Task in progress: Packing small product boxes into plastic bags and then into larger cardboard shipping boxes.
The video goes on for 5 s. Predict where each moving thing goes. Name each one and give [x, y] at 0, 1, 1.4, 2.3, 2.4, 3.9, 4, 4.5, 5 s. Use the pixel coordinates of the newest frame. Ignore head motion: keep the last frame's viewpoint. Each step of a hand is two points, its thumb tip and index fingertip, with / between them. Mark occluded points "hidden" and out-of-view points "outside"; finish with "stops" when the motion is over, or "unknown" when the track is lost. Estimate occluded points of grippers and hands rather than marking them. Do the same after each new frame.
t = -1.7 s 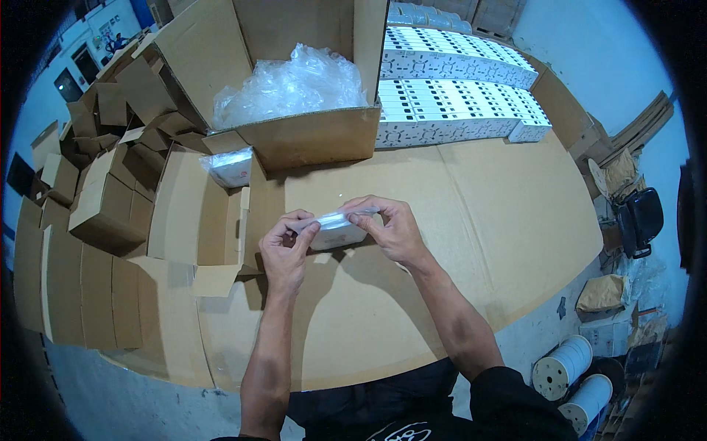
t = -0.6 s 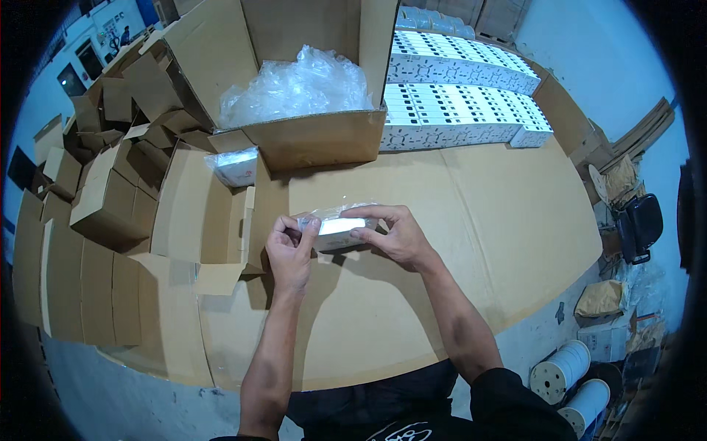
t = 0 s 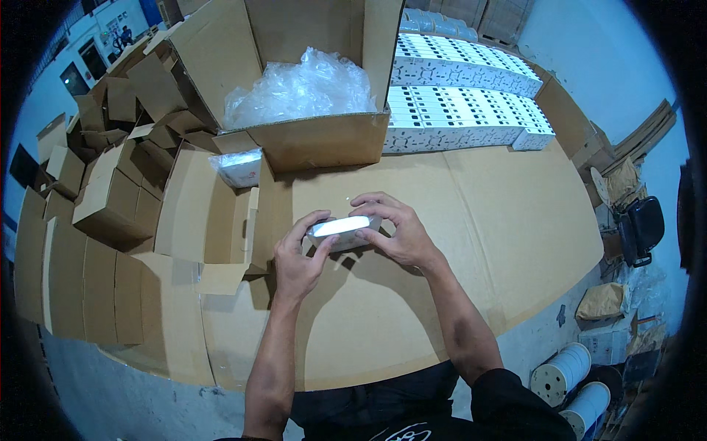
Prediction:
small white box in clear plastic bag: [344, 234] [261, 148] [236, 165] [241, 169] stops
small white box with red logo: hidden hidden hidden hidden hidden hidden hidden [524, 142] [526, 158]
right hand: [361, 232]/[353, 212] [296, 150]/[295, 133] [264, 155]/[263, 142] [265, 162]/[255, 149] [264, 163]/[253, 151] [483, 169]/[485, 154] [502, 162]/[505, 146] [531, 151]/[533, 134] [530, 164]/[530, 151]

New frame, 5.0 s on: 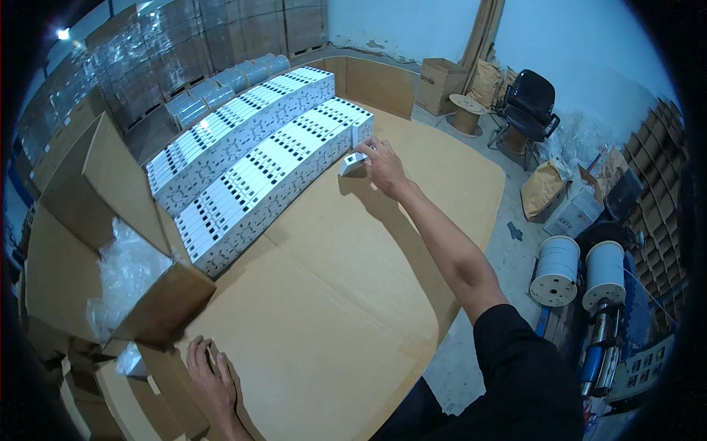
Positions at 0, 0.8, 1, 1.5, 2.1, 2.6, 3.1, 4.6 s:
small white box with red logo: [353, 164] [201, 344] [190, 336] [202, 332] [200, 334] [193, 341] stops
left hand: [217, 358]/[207, 344] [190, 345]/[197, 335] [194, 344]/[191, 335] [206, 347]/[191, 335] [206, 344]/[188, 334] [133, 278]/[131, 273] [139, 218]/[135, 207] [83, 196]/[79, 190]
right hand: [366, 163]/[357, 151] [221, 335]/[206, 325] [220, 332]/[213, 326] [228, 322]/[222, 306] [234, 327]/[219, 304] [249, 317]/[235, 294] [246, 323]/[236, 303] [242, 315]/[236, 300]

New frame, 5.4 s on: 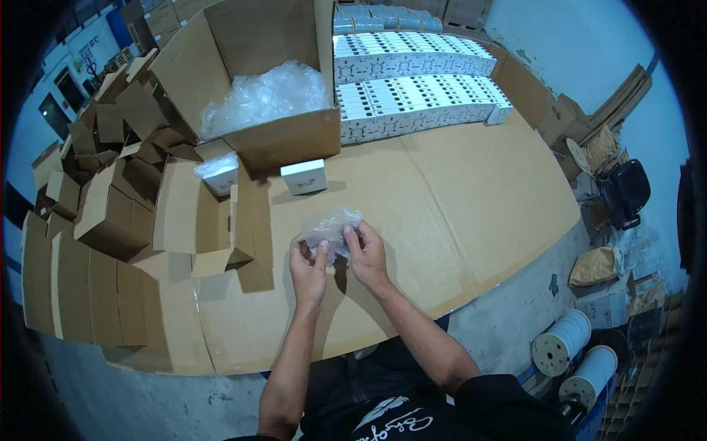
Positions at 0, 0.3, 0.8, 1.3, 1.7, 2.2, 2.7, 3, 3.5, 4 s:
clear plastic bag: [331, 232] [334, 231] [335, 248] [329, 236] [333, 226] [326, 240] stops
left hand: [323, 241]/[315, 233] [329, 250]/[319, 239] [327, 271]/[323, 248] [322, 262]/[311, 241] [297, 250]/[288, 239] [309, 227]/[302, 226] [296, 221]/[306, 232] [284, 222]/[288, 223] [335, 249]/[325, 236] [332, 246]/[322, 234]
right hand: [347, 225]/[343, 228] [355, 226]/[350, 230] [365, 218]/[359, 222] [342, 242]/[347, 224] [352, 233]/[359, 217] [340, 239]/[343, 225] [361, 212]/[350, 226] [355, 218]/[351, 234] [362, 183]/[356, 185] [330, 218]/[328, 204]

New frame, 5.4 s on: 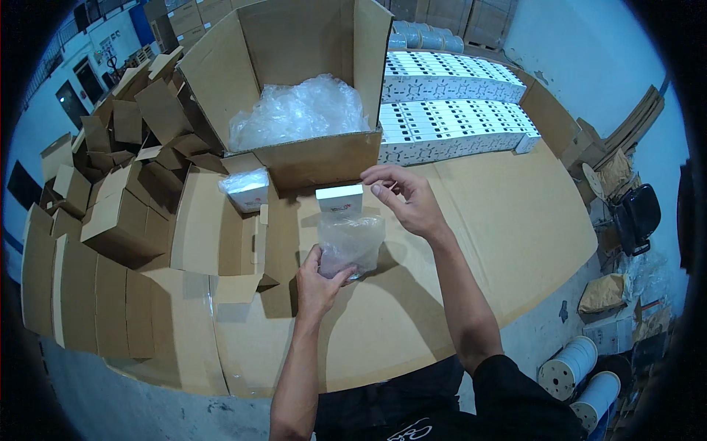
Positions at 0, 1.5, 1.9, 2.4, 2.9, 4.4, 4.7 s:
small white box with red logo: [339, 202] [338, 203] [359, 171] [352, 186] [342, 223] [332, 227] [335, 230]
clear plastic bag: [349, 245] [338, 239] [341, 240] [339, 237] [341, 232] [331, 222] [333, 225]
left hand: [353, 269]/[334, 251] [348, 263]/[330, 242] [347, 262]/[329, 239] [346, 259]/[328, 235] [346, 257]/[328, 237] [298, 223]/[309, 214] [324, 226]/[320, 214]
right hand: [372, 196]/[364, 186] [357, 209]/[353, 183] [381, 182]/[391, 172] [381, 188]/[388, 182] [365, 206]/[369, 201] [342, 222]/[339, 196] [344, 233]/[340, 199]

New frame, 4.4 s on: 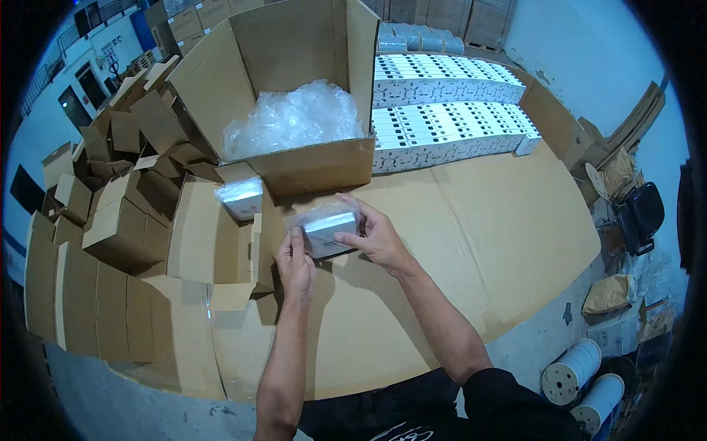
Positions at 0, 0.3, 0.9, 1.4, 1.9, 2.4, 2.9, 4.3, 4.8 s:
small white box with red logo: [330, 234] [333, 236] [336, 242] [334, 242] [340, 240] [335, 242] [287, 179] [250, 208] [245, 207]
clear plastic bag: [328, 228] [330, 232] [333, 238] [332, 239] [340, 240] [335, 242] [284, 178] [247, 204] [242, 202]
left hand: [295, 230]/[307, 220] [321, 233]/[317, 220] [313, 231]/[310, 233] [310, 226]/[306, 232] [333, 244]/[327, 223] [335, 247]/[323, 227] [349, 325]/[328, 294] [351, 324]/[336, 296] [345, 298]/[332, 267]
right hand: [338, 229]/[336, 202] [341, 239]/[337, 206] [348, 229]/[355, 232] [345, 239]/[335, 225] [350, 239]/[344, 224] [356, 239]/[348, 225] [323, 182]/[320, 166] [264, 205]/[266, 197] [390, 207]/[388, 186]

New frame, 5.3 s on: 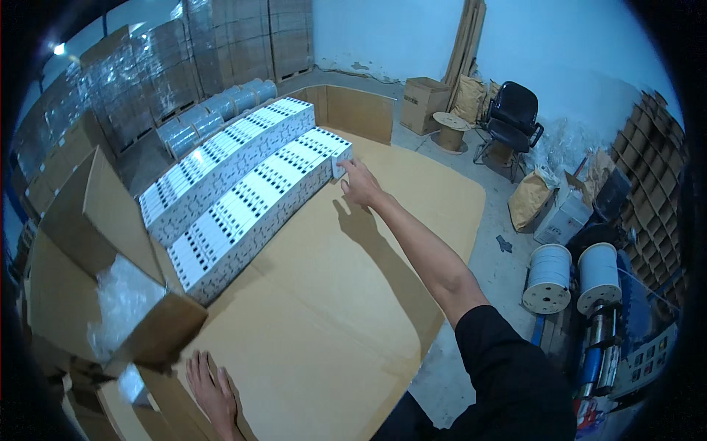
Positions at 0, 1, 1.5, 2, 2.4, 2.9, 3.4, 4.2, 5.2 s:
small white box with red logo: [341, 162] [352, 173] [249, 289] [189, 362] [198, 359] [200, 359] [193, 361] stops
clear plastic bag: hidden hidden hidden hidden hidden hidden hidden [129, 241] [219, 377]
left hand: [219, 372]/[206, 356] [220, 373]/[205, 358] [213, 369]/[201, 356] [195, 368]/[186, 357] [205, 370]/[189, 356] [201, 367]/[188, 357] [124, 294]/[124, 292] [119, 243]/[115, 240] [216, 389]/[211, 395]
right hand: [343, 183]/[338, 165] [362, 174]/[354, 163] [270, 279]/[260, 267] [225, 359]/[216, 351] [228, 349]/[218, 332] [238, 350]/[219, 329] [249, 342]/[232, 324] [245, 343]/[231, 328] [250, 360]/[245, 367]

